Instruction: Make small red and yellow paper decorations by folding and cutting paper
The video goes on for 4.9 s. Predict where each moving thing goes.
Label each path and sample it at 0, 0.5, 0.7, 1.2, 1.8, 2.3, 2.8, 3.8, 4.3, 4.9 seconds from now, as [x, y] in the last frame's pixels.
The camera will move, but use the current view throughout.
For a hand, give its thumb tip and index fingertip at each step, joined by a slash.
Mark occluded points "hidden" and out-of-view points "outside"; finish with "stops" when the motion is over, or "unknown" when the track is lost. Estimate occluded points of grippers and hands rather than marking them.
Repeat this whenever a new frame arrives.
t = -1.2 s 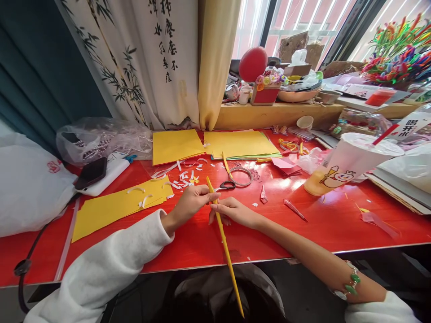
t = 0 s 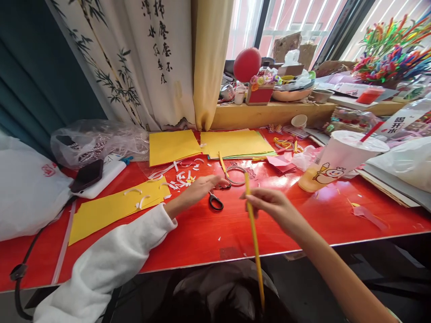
long yellow rolled paper stick: [255, 240] [369, 255] [370, 251] [287, 239] [274, 244] [266, 234] [284, 244] [278, 242] [278, 239] [273, 239]
pinkish-red paper cone: [258, 194] [258, 194] [257, 193] [252, 191] [242, 186] [242, 186] [240, 189] [239, 190] [240, 187] [241, 183]
left hand: [223, 178]/[229, 189] [260, 196]/[258, 191] [257, 193]/[262, 186] [254, 186]/[251, 192] [240, 172]/[238, 180] [234, 170]/[227, 180] [237, 174]/[233, 182] [239, 170]/[236, 180] [238, 169]/[235, 179] [236, 168]/[240, 170]
right hand: [244, 200]/[242, 205] [388, 191]/[381, 190] [384, 184]/[374, 182] [266, 198]/[262, 207] [247, 199]/[243, 207] [256, 199]/[252, 207] [248, 192]/[246, 202] [247, 190]/[245, 203] [250, 189]/[248, 201] [252, 188]/[248, 198]

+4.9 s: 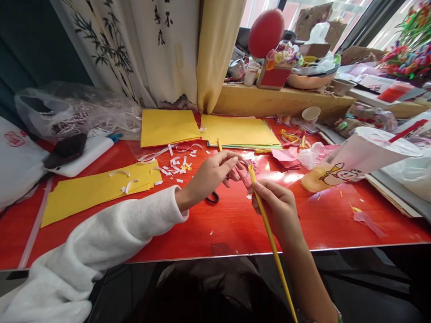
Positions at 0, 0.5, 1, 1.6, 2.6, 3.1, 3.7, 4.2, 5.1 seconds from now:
long yellow rolled paper stick: [273, 244] [280, 248] [275, 249] [282, 257] [294, 261] [294, 264] [300, 263] [290, 264] [283, 261]
pinkish-red paper cone: [244, 177] [226, 195] [233, 191] [223, 200] [226, 196] [224, 199] [223, 194] [232, 201] [232, 199]
left hand: [239, 158]/[243, 161] [224, 181]/[222, 184] [226, 181]/[226, 184] [228, 187]/[229, 184] [239, 183]/[239, 186] [240, 187]/[240, 190] [239, 186]/[241, 194] [244, 187]/[241, 189] [243, 184]/[243, 190]
right hand: [255, 184]/[249, 194] [252, 182]/[247, 175] [251, 181]/[242, 180] [245, 187]/[242, 184] [242, 190]/[237, 189] [242, 192]/[238, 195] [244, 190]/[241, 199] [245, 187]/[241, 193] [245, 187]/[240, 194]

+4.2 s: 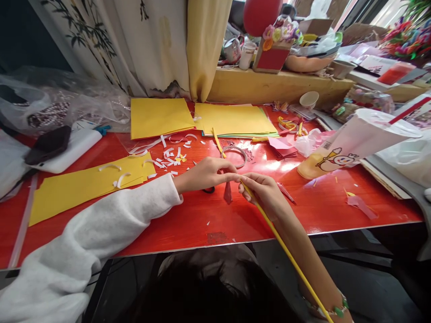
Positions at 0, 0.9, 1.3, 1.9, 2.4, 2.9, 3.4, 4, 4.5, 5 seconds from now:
long yellow rolled paper stick: [286, 249] [279, 247] [272, 245] [270, 239] [271, 240] [256, 232] [268, 233] [269, 236] [277, 242] [275, 241]
pinkish-red paper cone: [228, 191] [228, 189] [230, 190] [228, 189] [227, 189] [227, 190] [229, 174] [234, 178] [237, 183] [240, 185]
left hand: [239, 176]/[237, 179] [239, 173]/[239, 179] [237, 171]/[235, 180] [239, 173]/[239, 177] [241, 173]/[240, 179] [238, 171]/[236, 178] [238, 158]/[225, 170] [242, 158]/[236, 179] [245, 160]/[238, 182] [246, 162]/[240, 184]

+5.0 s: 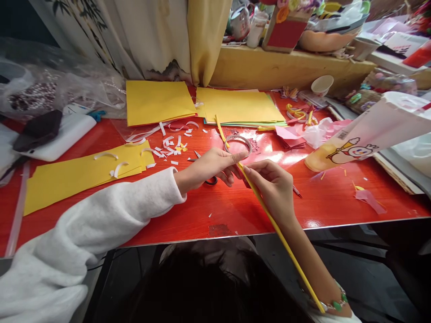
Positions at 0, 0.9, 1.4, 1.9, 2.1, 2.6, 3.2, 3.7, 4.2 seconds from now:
long yellow rolled paper stick: [281, 237] [282, 238] [279, 244] [269, 218] [268, 212] [267, 210] [260, 204] [243, 209] [248, 210]
pinkish-red paper cone: [244, 177] [243, 179] [236, 170] [229, 161] [230, 160] hidden hidden hidden hidden
left hand: [253, 151]/[245, 175] [253, 155]/[244, 175] [248, 163]/[240, 170] [235, 147]/[230, 155] [234, 143]/[230, 154] [232, 141]/[229, 152] [233, 140]/[230, 151] [231, 141]/[222, 151] [233, 129]/[225, 144]
right hand: [245, 169]/[247, 172] [243, 171]/[244, 174] [237, 173]/[242, 167] [235, 177]/[243, 189] [238, 174]/[240, 184] [239, 173]/[236, 180] [236, 173]/[235, 179] [228, 156]/[220, 164] [223, 158]/[221, 168]

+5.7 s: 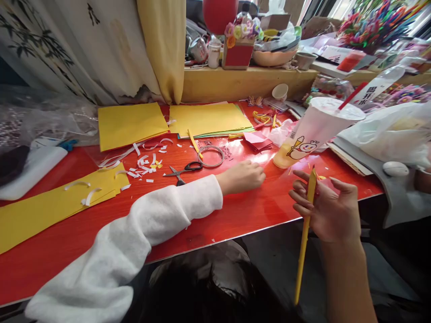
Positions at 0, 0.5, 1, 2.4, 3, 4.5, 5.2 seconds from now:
long yellow rolled paper stick: [305, 235] [244, 222] [211, 224] [211, 225] [214, 221] stops
pinkish-red paper cone: [323, 187] [202, 161] [174, 184] hidden hidden hidden hidden
pinkish-red paper cone: hidden [161, 182] [129, 185] [152, 182] [153, 185] [155, 187] [152, 185]
left hand: [260, 177]/[256, 181] [181, 169]/[185, 158] [146, 162]/[148, 171] [160, 169]/[165, 169] [155, 168]/[157, 171] [160, 172]/[162, 172] [159, 169]/[161, 173]
right hand: [323, 178]/[298, 174] [215, 157]/[204, 150] [168, 168]/[171, 175] [171, 172]/[165, 175] [171, 170]/[164, 178] [168, 173]/[161, 184] [167, 182]/[159, 184]

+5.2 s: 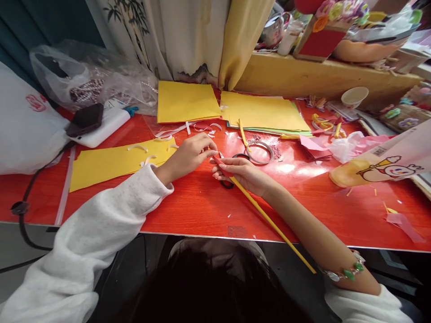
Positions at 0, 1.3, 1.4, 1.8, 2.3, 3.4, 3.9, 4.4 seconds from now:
long yellow rolled paper stick: [268, 218] [266, 219] [265, 219] [261, 213] [259, 211] [256, 215] stops
left hand: [216, 151]/[216, 155] [223, 155]/[218, 159] [223, 155]/[218, 160] [220, 149]/[215, 153] [222, 146]/[216, 154] [225, 148]/[216, 154] [224, 145]/[215, 156] [208, 124]/[211, 145]
right hand: [220, 165]/[213, 165] [219, 168]/[215, 166] [219, 168]/[215, 166] [221, 162]/[216, 163] [227, 151]/[212, 165] [218, 168]/[217, 171] stops

